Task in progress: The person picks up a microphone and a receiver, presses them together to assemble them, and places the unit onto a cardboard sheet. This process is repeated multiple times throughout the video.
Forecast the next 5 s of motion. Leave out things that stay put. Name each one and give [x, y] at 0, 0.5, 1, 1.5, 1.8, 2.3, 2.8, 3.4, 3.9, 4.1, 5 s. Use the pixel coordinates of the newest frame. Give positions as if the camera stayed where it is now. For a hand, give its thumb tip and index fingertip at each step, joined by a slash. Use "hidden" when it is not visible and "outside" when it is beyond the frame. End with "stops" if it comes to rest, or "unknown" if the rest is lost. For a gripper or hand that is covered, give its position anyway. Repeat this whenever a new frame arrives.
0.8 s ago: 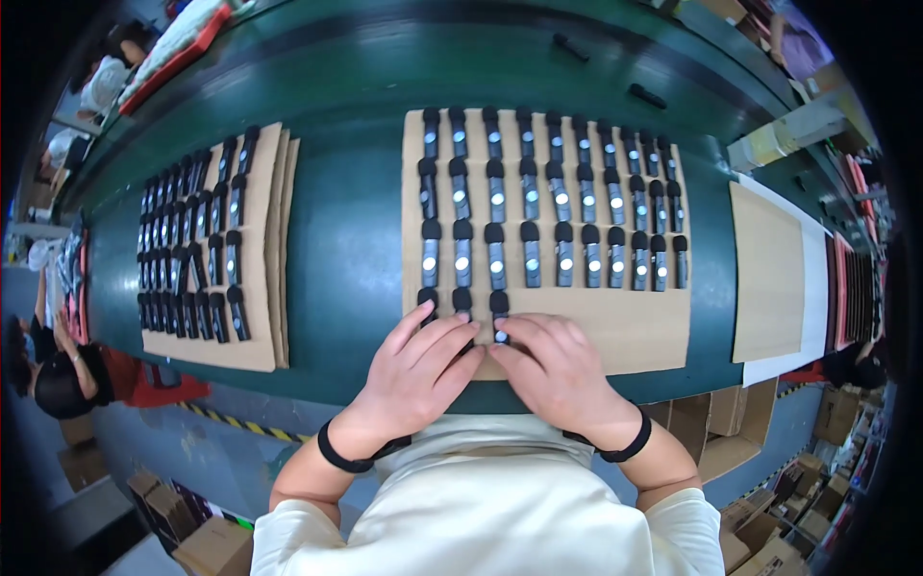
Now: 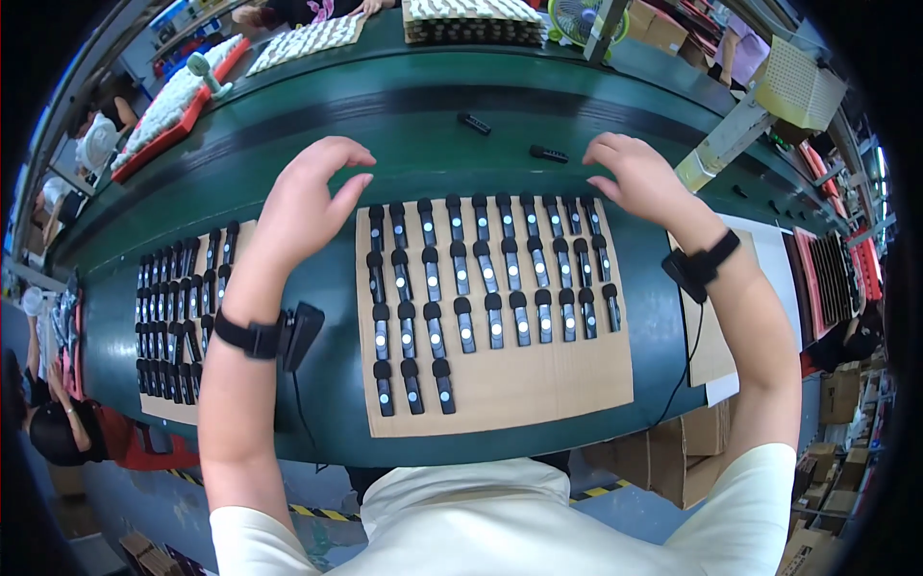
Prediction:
small black wireless microphone: [548, 154] [530, 148] [613, 208] [618, 323] [572, 375] [504, 404] [489, 402] [492, 406] [503, 407] [507, 410] [556, 394]
small black wireless microphone: [475, 124] [475, 124] [437, 120] [415, 132] [408, 313] [397, 399] [378, 391] [367, 385] [318, 375] [265, 375] hidden
left hand: [363, 182]/[366, 164] [376, 138]/[383, 121] [428, 134]/[434, 121] [403, 159]/[407, 141] [402, 330]/[399, 297] [398, 418]/[385, 386] [382, 407]/[366, 381] [372, 398]/[360, 374] [349, 376]/[335, 356] [321, 358]/[306, 337] unknown
right hand: [599, 185]/[593, 164] [540, 160]/[538, 147] [628, 256]/[628, 234] [609, 360]/[622, 332] [567, 394]/[579, 363] [525, 411]/[536, 380] [518, 408]/[528, 379] [516, 415]/[524, 387] [514, 410]/[521, 387] [512, 408]/[518, 384] [543, 384]/[550, 363]

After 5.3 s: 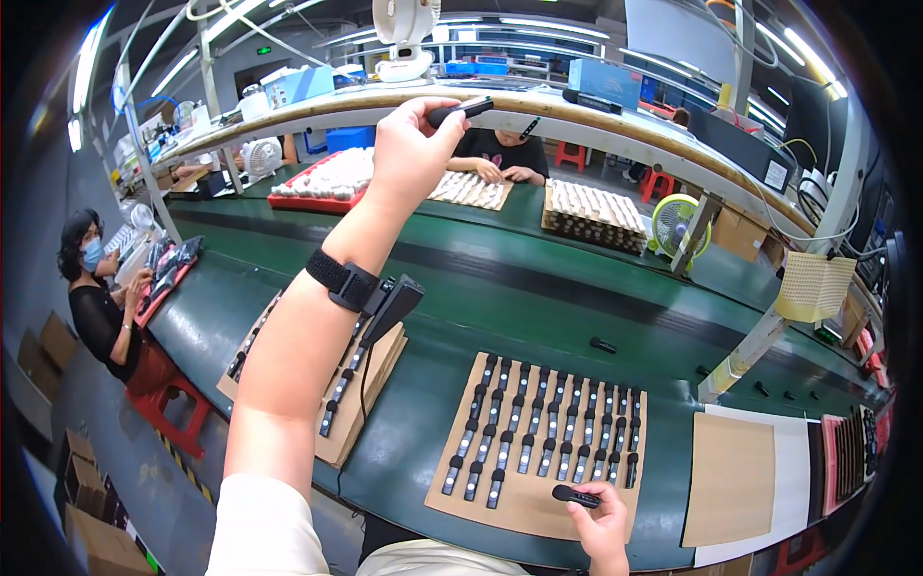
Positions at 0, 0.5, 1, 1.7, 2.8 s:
small black wireless microphone: [575, 497] [582, 496] [581, 495] [529, 498] [516, 508]
small black wireless microphone: [460, 111] [436, 81] [445, 82] hidden hidden
left hand: [459, 119]/[456, 108] [437, 87]/[430, 79] [438, 80]/[430, 72] [488, 491]/[492, 471] [485, 515]/[496, 497]
right hand: [565, 506]/[576, 491] [568, 506]/[580, 493] [570, 505]/[581, 491] [520, 507]/[531, 489] [515, 517]/[524, 499]

